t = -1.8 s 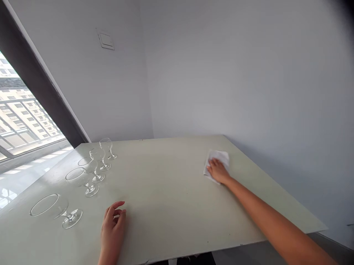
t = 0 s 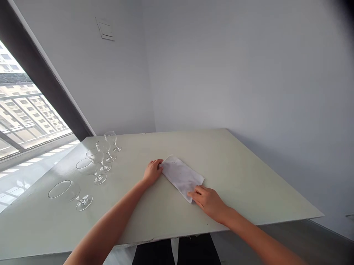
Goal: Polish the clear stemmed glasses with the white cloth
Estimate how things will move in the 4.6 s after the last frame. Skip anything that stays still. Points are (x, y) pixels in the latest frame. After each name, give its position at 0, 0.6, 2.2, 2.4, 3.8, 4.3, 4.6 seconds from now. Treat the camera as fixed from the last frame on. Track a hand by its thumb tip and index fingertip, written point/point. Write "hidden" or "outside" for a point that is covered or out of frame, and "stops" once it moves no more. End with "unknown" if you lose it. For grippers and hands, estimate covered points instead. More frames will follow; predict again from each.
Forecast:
white cloth: (182, 177) (176, 166) (172, 171) (169, 195) (181, 184) (191, 175) (175, 176)
small clear stemmed glass: (113, 142) (113, 142) (113, 142) (113, 142) (128, 139) (162, 152) (165, 157)
left hand: (161, 168)/(163, 162) (154, 162)/(153, 152) (146, 156)/(148, 161) (160, 164)/(162, 168) (136, 138)/(133, 137) (162, 156)/(159, 151) (165, 160)/(163, 153)
right hand: (196, 196)/(190, 199) (195, 158)/(191, 157) (197, 169)/(196, 171) (189, 169)/(181, 168) (182, 162)/(179, 168) (192, 155)/(192, 155) (180, 158)/(176, 154)

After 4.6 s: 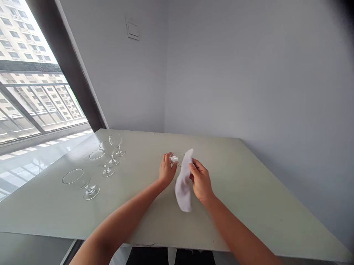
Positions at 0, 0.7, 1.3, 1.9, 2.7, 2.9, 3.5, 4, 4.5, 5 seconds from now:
white cloth: (185, 182) (176, 183) (186, 190) (192, 196) (192, 198) (192, 196) (189, 198) (193, 195) (211, 170) (191, 171)
small clear stemmed glass: (175, 160) (178, 166) (187, 174) (192, 176) (194, 177) (193, 182) (192, 183) (193, 186) (187, 175) (193, 179)
left hand: (174, 163)/(173, 155) (172, 167)/(177, 160) (181, 173)/(184, 167) (183, 176)/(183, 172) (184, 175)/(189, 171) (183, 184)/(184, 181) (180, 183)/(182, 180) (182, 189)/(177, 187) (178, 178)/(181, 184) (189, 185)/(189, 191)
right hand: (192, 164)/(188, 159) (178, 173)/(175, 167) (188, 181)/(184, 176) (196, 184)/(192, 179) (198, 184)/(192, 179) (193, 196)/(187, 191) (189, 196)/(185, 188) (194, 200)/(183, 193) (216, 173)/(209, 163) (192, 184)/(187, 175)

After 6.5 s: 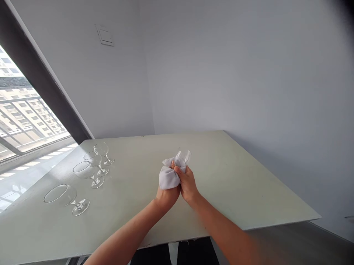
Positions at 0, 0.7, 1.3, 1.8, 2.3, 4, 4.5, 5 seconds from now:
white cloth: (171, 174) (180, 191) (170, 177) (173, 183) (177, 193) (178, 203) stops
small clear stemmed glass: (180, 163) (175, 160) (165, 157) (159, 155) (160, 162) hidden (224, 139) (224, 139)
left hand: (180, 175)/(181, 166) (181, 163)/(178, 155) (171, 153)/(169, 157) (160, 150)/(166, 154) (166, 158)/(156, 150) (166, 179)/(167, 172) unknown
right hand: (177, 167)/(175, 164) (179, 171)/(176, 178) (174, 189)/(168, 178) (178, 167)/(176, 164) (171, 173)/(171, 182) unknown

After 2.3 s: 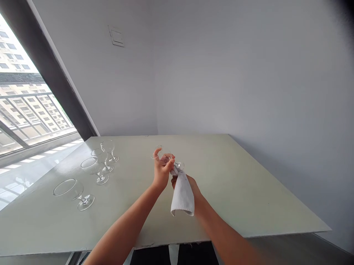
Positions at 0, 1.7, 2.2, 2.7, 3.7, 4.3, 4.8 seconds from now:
white cloth: (182, 194) (181, 204) (180, 202) (180, 202) (174, 180) (172, 180) (178, 178)
small clear stemmed glass: (169, 161) hidden (231, 142) stops
small clear stemmed glass: (110, 151) (110, 151) (110, 151) (112, 152) (166, 161) (170, 165) (175, 167)
left hand: (173, 158)/(163, 149) (170, 179)/(172, 172) unknown

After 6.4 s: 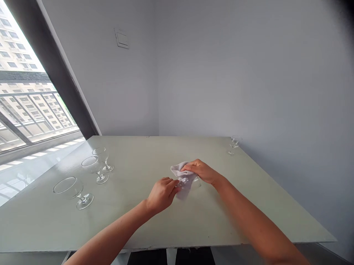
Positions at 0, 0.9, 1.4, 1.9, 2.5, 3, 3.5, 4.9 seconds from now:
white cloth: (185, 179) (177, 175) (174, 185) (168, 176) (172, 176) (171, 192) (172, 201) (172, 201)
small clear stemmed glass: (182, 181) (183, 157) (169, 163) (159, 162) (160, 158) (159, 161) (175, 165) (222, 144)
left hand: (178, 187)/(178, 189) (178, 163)/(176, 157) (171, 163)/(171, 161) (164, 160)/(164, 163) (161, 159)/(161, 157) (166, 164)/(156, 155) (180, 172)/(170, 157) (157, 162)/(152, 159)
right hand: (185, 167)/(184, 173) (182, 164)/(177, 167) (175, 171)/(172, 176) (168, 185)/(160, 183) (177, 169)/(175, 165) (172, 177)/(169, 180) (175, 170)/(174, 172) (214, 157)/(215, 155)

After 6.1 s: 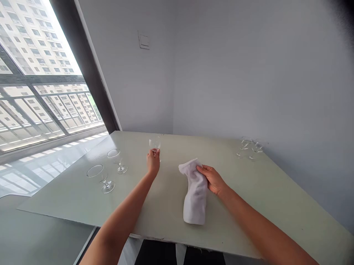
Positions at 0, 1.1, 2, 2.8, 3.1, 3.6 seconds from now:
white cloth: (195, 191) (211, 188) (211, 171) (207, 181) (195, 181) (196, 174)
clear stemmed glass: (155, 148) (201, 174) (186, 159) (195, 168) (191, 165) (190, 164)
left hand: (158, 151)/(157, 152) (200, 181)/(202, 186) (184, 167)/(185, 169) (188, 173)/(191, 171) (177, 166)/(184, 161) (177, 166)/(184, 160)
right hand: (196, 168)/(194, 170) (202, 158)/(196, 169) (210, 157)/(207, 158) (202, 165)/(200, 167) (199, 164)/(197, 165) (201, 164)/(200, 163)

